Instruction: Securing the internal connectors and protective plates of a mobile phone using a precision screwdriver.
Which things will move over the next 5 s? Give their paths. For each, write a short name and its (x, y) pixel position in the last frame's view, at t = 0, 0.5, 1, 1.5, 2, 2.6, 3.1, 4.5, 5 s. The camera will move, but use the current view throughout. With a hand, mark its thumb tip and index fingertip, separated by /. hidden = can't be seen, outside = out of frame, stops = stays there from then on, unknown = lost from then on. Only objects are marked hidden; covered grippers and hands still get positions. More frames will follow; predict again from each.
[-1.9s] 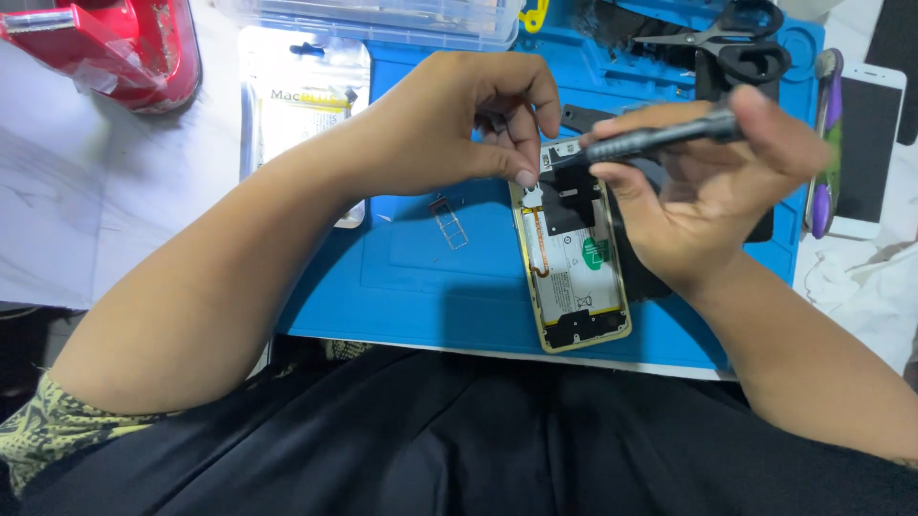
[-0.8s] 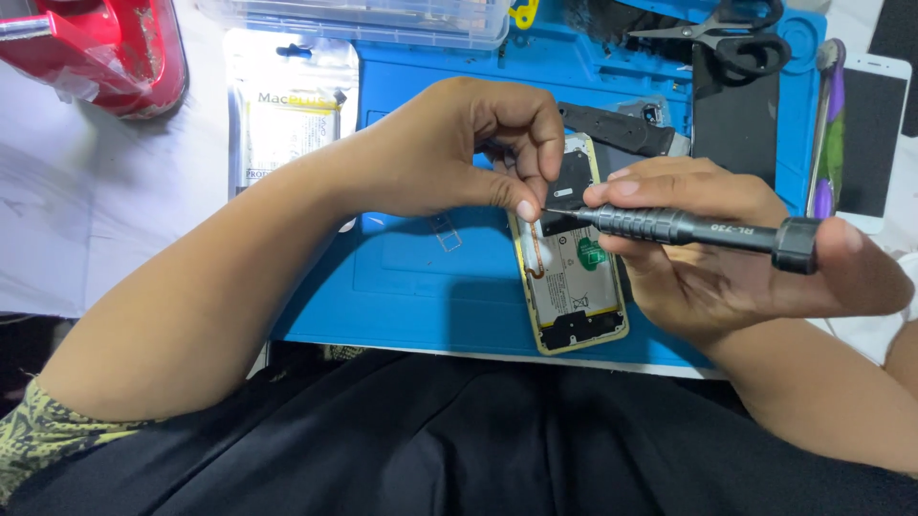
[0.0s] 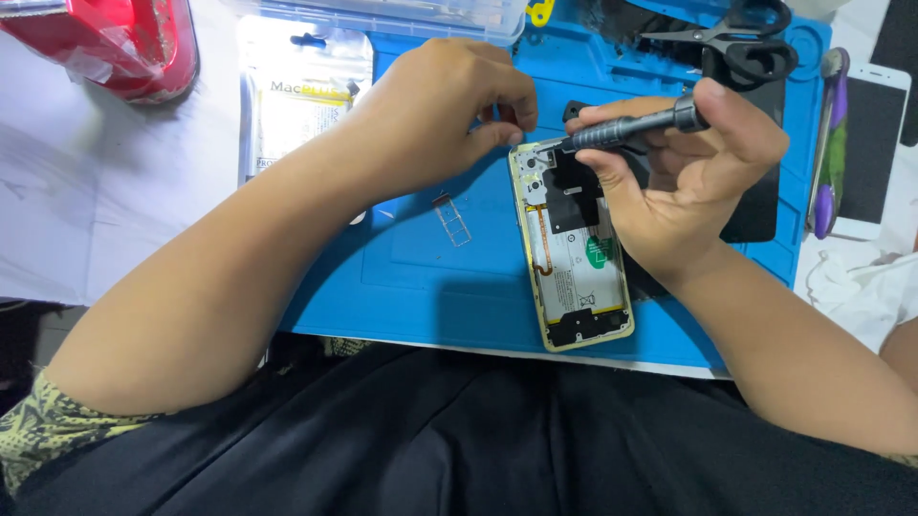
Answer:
black precision screwdriver: (628, 129) (625, 110) (628, 110) (618, 127) (614, 130) (510, 170) (492, 146) (582, 179) (591, 158)
left hand: (515, 138)/(519, 130) (516, 143)/(520, 144) (517, 147)/(520, 147) (518, 148)/(520, 146) (520, 147)/(523, 149) (407, 167)/(422, 156) (424, 154)/(431, 147) (517, 146)/(517, 149) (516, 149)/(517, 149)
right hand: (579, 147)/(695, 104) (577, 134)/(682, 78) (580, 131)/(680, 79) (574, 149)/(670, 101) (588, 151)/(676, 97) (471, 161)/(506, 127) (475, 161)/(518, 132) (557, 182)/(614, 174) (590, 172)/(640, 147)

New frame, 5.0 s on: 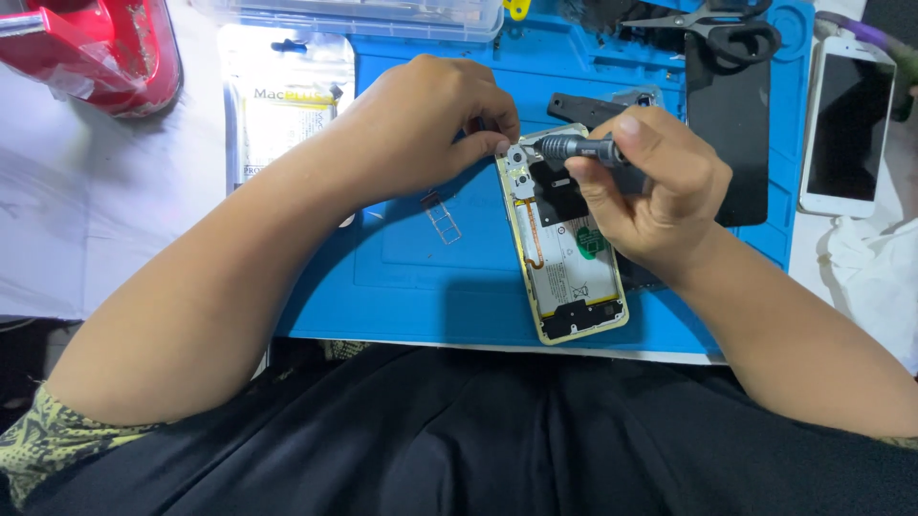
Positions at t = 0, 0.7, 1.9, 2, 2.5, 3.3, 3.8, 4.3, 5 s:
black precision screwdriver: (577, 148) (574, 153) (586, 127) (585, 130) (578, 149) (607, 146) (609, 151) (616, 158) (699, 164)
left hand: (504, 143)/(505, 143) (504, 144)/(506, 143) (505, 169)/(508, 139) (506, 170)/(509, 139) (496, 154)/(507, 140) (446, 190)/(463, 206) (452, 192)/(475, 208) (454, 187)/(463, 211) (542, 160)/(547, 144)
right hand: (578, 162)/(625, 133) (551, 161)/(611, 140) (559, 151)/(638, 95) (558, 152)/(636, 98) (556, 164)/(622, 123) (571, 160)/(673, 112) (571, 163)/(689, 127) (574, 179)/(688, 133) (653, 169)/(826, 141)

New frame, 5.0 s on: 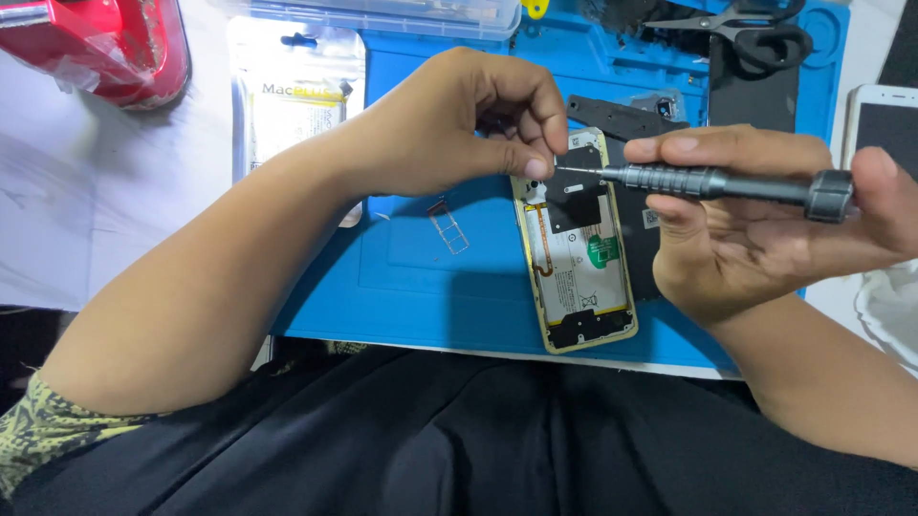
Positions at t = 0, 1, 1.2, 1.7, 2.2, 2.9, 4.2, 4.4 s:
black precision screwdriver: (717, 185) (701, 174) (667, 152) (605, 145) (589, 148) (567, 176) (571, 163) (565, 164)
left hand: (551, 169)/(556, 153) (553, 164)/(561, 149) (536, 138)/(552, 112) (505, 138)/(514, 132) (509, 139)/(515, 138) (503, 142)/(511, 143) (511, 239)/(485, 205) (510, 235)/(482, 208)
right hand: (667, 185)/(859, 172) (646, 177)/(826, 161) (621, 153)/(768, 127) (563, 161)/(657, 118) (558, 165)/(642, 119) (541, 192)/(601, 158) (544, 176)/(609, 130) (551, 175)/(598, 132)

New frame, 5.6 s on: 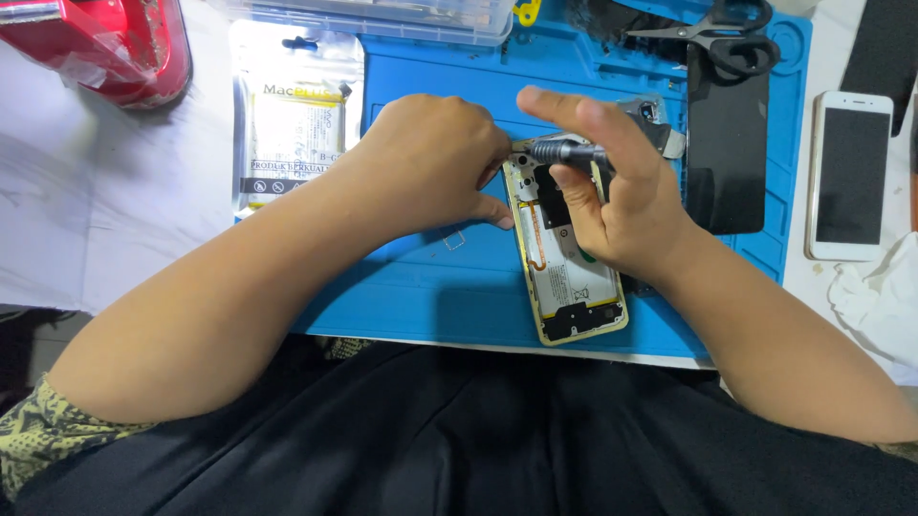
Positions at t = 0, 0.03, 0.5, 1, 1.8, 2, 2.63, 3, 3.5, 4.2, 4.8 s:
black precision screwdriver: (571, 152) (562, 156) (568, 160) (577, 147) (570, 154) (566, 162) (571, 161) (582, 147) (602, 152) (629, 148) (671, 133)
opened phone with exposed battery: (565, 239) (565, 239) (565, 239) (565, 239) (565, 239) (565, 239) (565, 239) (565, 239) (567, 240) (588, 233) (593, 233)
left hand: (513, 227)/(468, 183) (514, 227)/(468, 184) (513, 227)/(466, 185) (514, 227)/(469, 186) (512, 226)/(467, 186) (513, 225)/(470, 184) (512, 225)/(468, 185) (513, 225)/(468, 185) (513, 224)/(468, 184) (529, 181)/(528, 184) (496, 194)/(494, 213)
right hand: (552, 160)/(583, 113) (548, 165)/(575, 128) (533, 171)/(585, 148) (548, 161)/(593, 129) (538, 172)/(585, 141) (550, 172)/(576, 156) (548, 173)/(591, 158) (556, 166)/(612, 129) (569, 159)/(630, 145) (596, 152)/(662, 133) (620, 137)/(712, 130)

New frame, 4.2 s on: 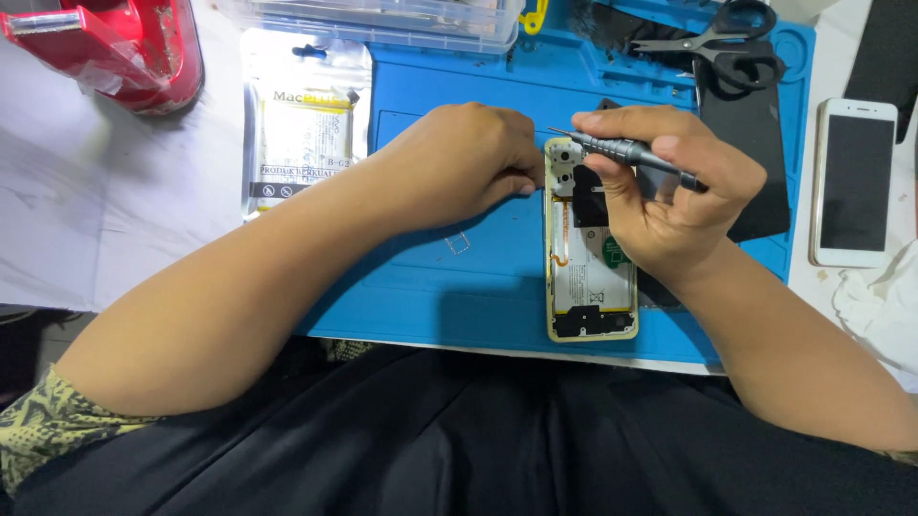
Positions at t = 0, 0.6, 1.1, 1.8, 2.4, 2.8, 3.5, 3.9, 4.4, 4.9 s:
black precision screwdriver: (631, 155) (672, 141) (708, 135) (718, 189) (699, 194) (694, 191) (688, 127) (676, 126) (674, 118) (685, 109)
left hand: (532, 186)/(532, 189) (500, 198)/(498, 217) (546, 170)/(548, 161) (567, 160)/(576, 166) (568, 146)/(575, 159) (568, 145)/(574, 157) (543, 139)/(544, 126) (536, 144)/(540, 129) stops
right hand: (599, 159)/(663, 141) (622, 144)/(713, 138) (666, 133)/(784, 138) (667, 180)/(802, 199) (641, 189)/(777, 198) (642, 187)/(769, 199) (638, 136)/(704, 87) (631, 133)/(689, 88) (647, 140)/(683, 72) (630, 133)/(707, 76)

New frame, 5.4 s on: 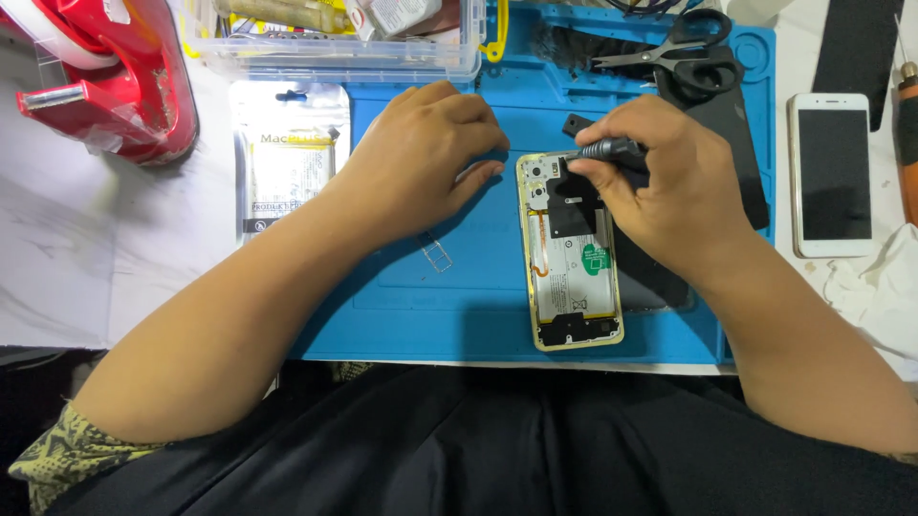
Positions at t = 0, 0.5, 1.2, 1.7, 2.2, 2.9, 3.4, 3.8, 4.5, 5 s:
black precision screwdriver: (605, 151) (618, 136) (617, 132) (625, 127) (646, 120) (600, 182) (600, 186) (605, 181) (603, 180) (595, 182)
left hand: (497, 168)/(503, 150) (491, 146)/(494, 133) (425, 179)/(437, 188) (477, 157)/(497, 162) (478, 152)/(484, 155) (512, 151)/(527, 155) (528, 160)/(531, 153) (526, 159)/(532, 153) (528, 159)/(534, 154) (527, 158)/(526, 148)
right hand: (572, 162)/(606, 128) (580, 167)/(627, 106) (588, 158)/(626, 101) (606, 156)/(633, 90) (591, 130)/(671, 92) (564, 194)/(630, 175) (565, 204)/(630, 185) stops

